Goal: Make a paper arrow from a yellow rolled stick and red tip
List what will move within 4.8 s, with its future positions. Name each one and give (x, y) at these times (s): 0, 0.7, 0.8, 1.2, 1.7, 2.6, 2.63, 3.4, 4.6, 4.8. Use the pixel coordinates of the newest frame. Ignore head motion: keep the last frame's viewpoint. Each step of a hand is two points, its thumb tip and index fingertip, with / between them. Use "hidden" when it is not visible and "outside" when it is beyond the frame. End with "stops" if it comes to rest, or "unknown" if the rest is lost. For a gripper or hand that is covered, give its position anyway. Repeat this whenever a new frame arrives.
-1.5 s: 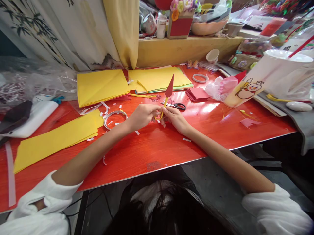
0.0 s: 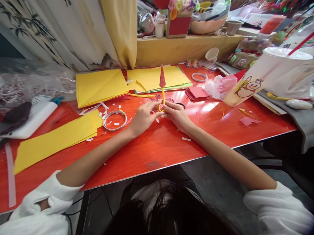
paper arrow with yellow stick and red tip: (163, 91) (154, 97) (154, 98) (156, 95) (156, 93) (156, 96) (155, 96) (151, 100) (149, 101) (146, 104)
left hand: (162, 113)/(163, 104) (156, 115)/(163, 112) (156, 114)/(163, 112) (155, 114)/(162, 113) (158, 112)/(159, 111) (156, 112)/(159, 113) (156, 112)/(159, 113) (158, 112)/(154, 112) (159, 111)/(157, 110) (160, 111)/(157, 111)
right hand: (163, 106)/(158, 102) (158, 113)/(155, 115) (158, 114)/(156, 116) (158, 113)/(154, 110) (161, 110)/(154, 102) (158, 112)/(153, 110) (158, 112)/(153, 111) (158, 114)/(158, 120) stops

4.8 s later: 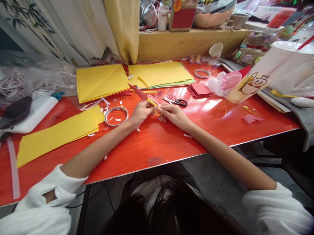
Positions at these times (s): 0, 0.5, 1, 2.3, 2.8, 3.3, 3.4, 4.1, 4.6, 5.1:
paper arrow with yellow stick and red tip: (148, 100) (152, 97) (152, 103) (158, 95) (153, 103) (164, 89) (166, 88) (177, 88) (150, 95) (140, 91)
left hand: (162, 107)/(159, 107) (162, 109)/(161, 105) (162, 108)/(160, 108) (163, 109)/(162, 107) (164, 112)/(162, 112) (159, 104)/(159, 100) (158, 105)/(157, 100) (167, 117)/(164, 115) (156, 98)/(157, 102) (159, 99)/(156, 102)
right hand: (158, 110)/(159, 117) (160, 107)/(160, 114) (161, 109)/(158, 114) (162, 108)/(166, 119) (162, 112)/(167, 120) (161, 105)/(162, 112) (163, 103)/(162, 109) (172, 94)/(169, 97) (157, 109)/(157, 116) (157, 110)/(156, 118)

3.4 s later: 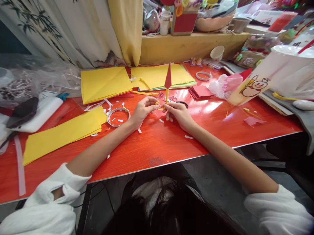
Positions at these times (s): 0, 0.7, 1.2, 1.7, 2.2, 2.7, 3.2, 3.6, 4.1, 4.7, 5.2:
paper arrow with yellow stick and red tip: (167, 90) (178, 91) (152, 96) (142, 92) (138, 94) (149, 95) (149, 92) (154, 92) (147, 92) (154, 94) (152, 94)
left hand: (159, 106)/(158, 102) (168, 118)/(165, 117) (157, 99)/(158, 104) (160, 101)/(157, 104) (156, 98)/(154, 105) (165, 109)/(158, 117) (161, 104)/(157, 112) (164, 107)/(160, 115) (157, 101)/(159, 103) (158, 106)/(161, 100) (158, 106)/(161, 99)
right hand: (164, 105)/(164, 110) (173, 96)/(171, 99) (159, 110)/(158, 117) (158, 112)/(157, 119) (158, 116)/(154, 105) (161, 114)/(159, 119) (163, 108)/(160, 113) (163, 107)/(164, 106) (162, 104)/(167, 105) (163, 110)/(159, 113) (161, 109)/(163, 108)

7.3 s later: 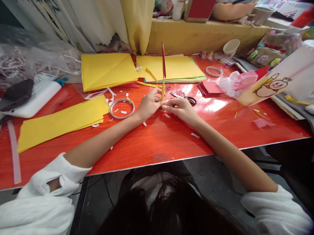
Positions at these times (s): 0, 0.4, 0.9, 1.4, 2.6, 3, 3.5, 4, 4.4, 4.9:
paper arrow with yellow stick and red tip: (164, 80) (164, 80) (170, 79) (162, 90) stops
large thin roll of white double-sided tape: (122, 108) (122, 108) (122, 108) (125, 107) (149, 67) (148, 62) (155, 59) (172, 65) (175, 73) (174, 70)
left hand: (167, 102)/(165, 97) (167, 102)/(162, 97) (167, 96)/(161, 102) (134, 111)/(128, 112) (161, 80)/(153, 91) (158, 82)/(150, 93) (162, 85)/(157, 87) (167, 71)/(162, 86) (178, 77)/(179, 83) (171, 76)/(171, 75)
right hand: (163, 107)/(165, 111) (161, 110)/(167, 114) (162, 108)/(164, 111) (166, 102)/(165, 102) (166, 80)/(164, 81) (165, 76)/(168, 86) (164, 78)/(167, 88) (182, 65)/(174, 63) (173, 72)/(167, 83) (171, 80)/(166, 86)

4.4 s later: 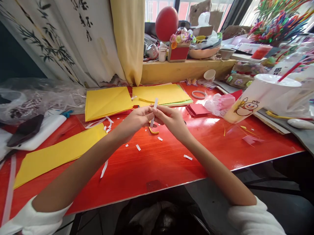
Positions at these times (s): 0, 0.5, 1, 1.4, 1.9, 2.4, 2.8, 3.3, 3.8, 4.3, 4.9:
paper arrow with yellow stick and red tip: (151, 127) (151, 127) (151, 127) (151, 127) (151, 127) (151, 127) (151, 127) (151, 127) (151, 127) (151, 127) (144, 115)
large thin roll of white double-sided tape: (154, 113) (154, 111) (154, 115) (152, 127) (152, 123) (156, 124) (159, 123) (177, 116) (188, 112) stops
left hand: (160, 112)/(163, 115) (154, 111)/(155, 109) (152, 113)/(151, 112) (148, 113)/(150, 114) (153, 117)/(152, 119) (151, 117)/(150, 118) (151, 119)/(154, 117) (146, 108)/(150, 103) (165, 126)/(160, 119) (165, 125)/(159, 117) (148, 126)/(151, 125)
right hand: (155, 109)/(153, 116) (156, 113)/(153, 117) (156, 114)/(151, 113) (154, 116)/(152, 122) (154, 116)/(152, 122) (156, 117)/(160, 125) (158, 114)/(157, 121) unknown

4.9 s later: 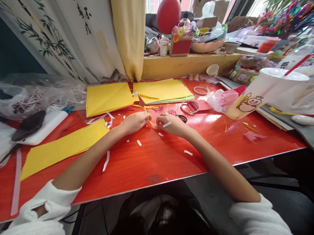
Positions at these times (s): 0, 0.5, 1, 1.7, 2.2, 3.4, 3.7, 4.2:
paper arrow with yellow stick and red tip: (146, 110) (145, 97) (146, 88) (147, 93) (142, 97) (152, 94) (153, 94) (155, 96)
short piece of white tape: (167, 124) (175, 121) (176, 118) (168, 127) (172, 128) (176, 121) stops
left hand: (149, 121)/(152, 121) (152, 110)/(148, 107) (154, 107)/(154, 105) (154, 107)/(154, 107) (153, 107)/(152, 108) (154, 106)/(158, 110) (157, 110)/(157, 111) (154, 114)/(152, 115)
right hand: (156, 127)/(159, 126) (155, 119)/(154, 115) (155, 113)/(154, 117) (153, 115)/(155, 116) (155, 116)/(153, 108) (158, 113)/(152, 110) (158, 113)/(153, 108) (156, 115)/(158, 112)

